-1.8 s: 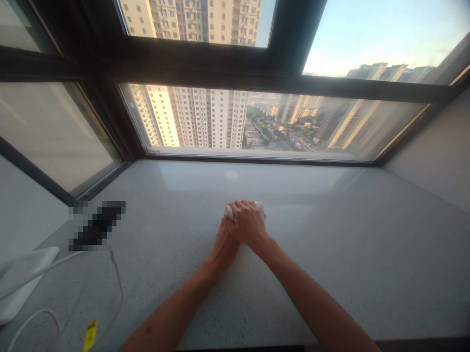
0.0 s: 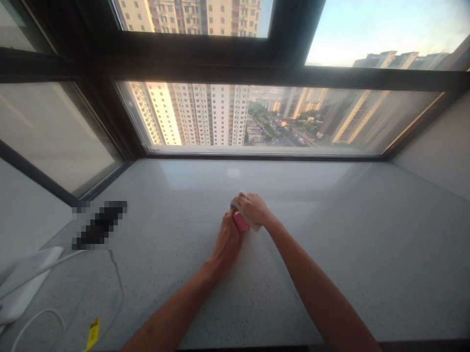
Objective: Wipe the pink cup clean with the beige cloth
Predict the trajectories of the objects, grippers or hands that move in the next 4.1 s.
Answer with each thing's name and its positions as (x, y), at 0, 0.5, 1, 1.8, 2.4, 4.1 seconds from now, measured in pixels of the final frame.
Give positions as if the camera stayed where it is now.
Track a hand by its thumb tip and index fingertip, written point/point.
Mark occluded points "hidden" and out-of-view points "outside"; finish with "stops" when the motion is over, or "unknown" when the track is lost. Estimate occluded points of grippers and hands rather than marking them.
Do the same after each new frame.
beige cloth: (246, 211) (251, 208) (240, 208) (250, 207) (246, 208) (232, 219)
right hand: (237, 199)/(243, 208) (256, 193)/(247, 199) (225, 212)/(228, 212) (253, 196)/(250, 205) (233, 207)/(237, 213) (227, 206)/(232, 213)

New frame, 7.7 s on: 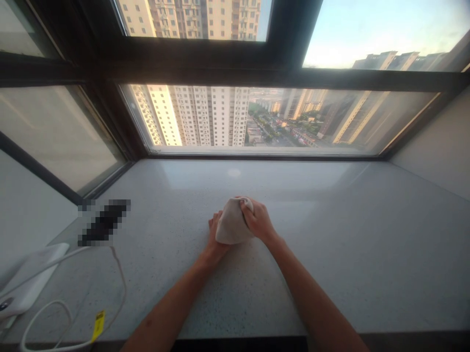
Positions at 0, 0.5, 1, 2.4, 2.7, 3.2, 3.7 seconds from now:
pink faceted cup: hidden hidden (212, 211) hidden (223, 216) (215, 217) (215, 215)
beige cloth: (234, 222) (224, 222) (237, 213) (228, 217) (228, 215) (223, 213) (224, 219)
right hand: (243, 201)/(235, 204) (237, 206)/(227, 202) (256, 200)/(247, 200) (228, 206)/(225, 207) (232, 201)/(222, 203) (230, 206)/(218, 198) (234, 221)/(225, 202)

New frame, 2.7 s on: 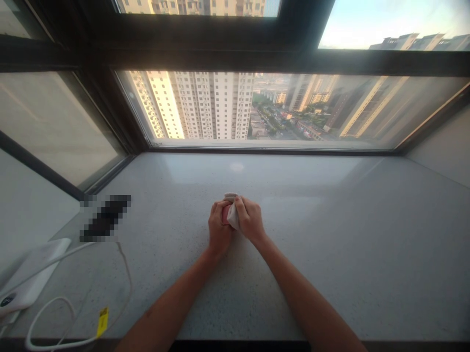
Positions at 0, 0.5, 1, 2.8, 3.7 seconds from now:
pink faceted cup: (227, 213) (218, 213) (219, 212) (220, 222) (234, 233)
beige cloth: (233, 212) (228, 210) (229, 217) hidden (239, 202)
left hand: (232, 217)/(233, 206) (223, 208)/(222, 206) (225, 207)/(222, 208) (227, 206)/(236, 206) (226, 226)/(232, 223)
right hand: (237, 197)/(226, 200) (235, 203)/(222, 194) (239, 220)/(230, 199) unknown

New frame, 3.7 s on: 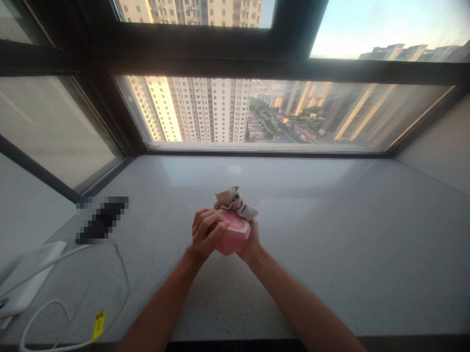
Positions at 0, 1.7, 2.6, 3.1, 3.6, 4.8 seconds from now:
beige cloth: (236, 203) (241, 206) (231, 216) (234, 219) (245, 213) (209, 231)
left hand: (224, 226)/(229, 224) (220, 207)/(224, 218) (233, 225)/(223, 241) (231, 223)/(222, 243) (217, 216)/(223, 238) unknown
right hand: (236, 209)/(227, 205) (243, 210)/(239, 207) (232, 212)/(226, 218) (232, 212)/(228, 221) (247, 204)/(245, 217) (223, 230)/(214, 215)

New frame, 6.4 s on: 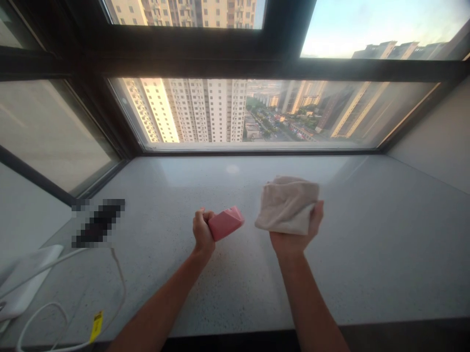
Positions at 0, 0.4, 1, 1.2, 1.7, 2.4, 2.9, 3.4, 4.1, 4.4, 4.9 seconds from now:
pink faceted cup: (225, 223) (222, 228) (224, 227) (225, 226) (224, 228) (226, 235) (233, 232) (220, 215) (226, 221) (217, 216) (219, 211)
beige cloth: (287, 205) (228, 215) (239, 216) (236, 218) (246, 221) (238, 228) (252, 227) (231, 222) (242, 204) (234, 216) (235, 216)
right hand: (314, 207)/(276, 193) (228, 208)/(218, 208) (242, 198)/(238, 211) (236, 205)/(235, 221) (242, 202)/(237, 219) (236, 213)/(244, 231) (248, 206)/(246, 220) (235, 218)/(229, 221) (247, 205)/(236, 205) (241, 210)/(226, 208) (238, 218)/(229, 208)

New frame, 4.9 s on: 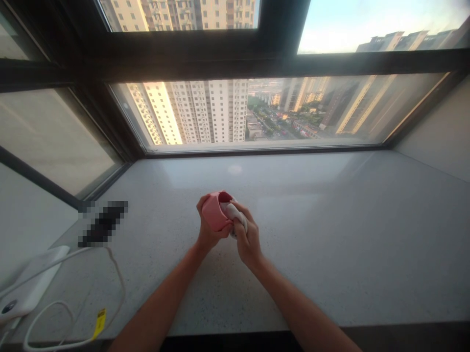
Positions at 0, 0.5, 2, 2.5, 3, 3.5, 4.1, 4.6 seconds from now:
pink faceted cup: (218, 211) (230, 218) (226, 213) (230, 209) stops
beige cloth: (234, 215) (247, 221) hidden (248, 235) (254, 232) (252, 232) (256, 234) (231, 249)
left hand: (234, 224)/(208, 197) (234, 233)/(234, 213) (240, 230)/(214, 200) (240, 223)/(219, 197) (240, 229)/(226, 199) (239, 226)/(228, 202) (239, 226)/(226, 202) (228, 217)/(222, 198)
right hand: (237, 218)/(228, 207) (250, 205)/(242, 207) unknown

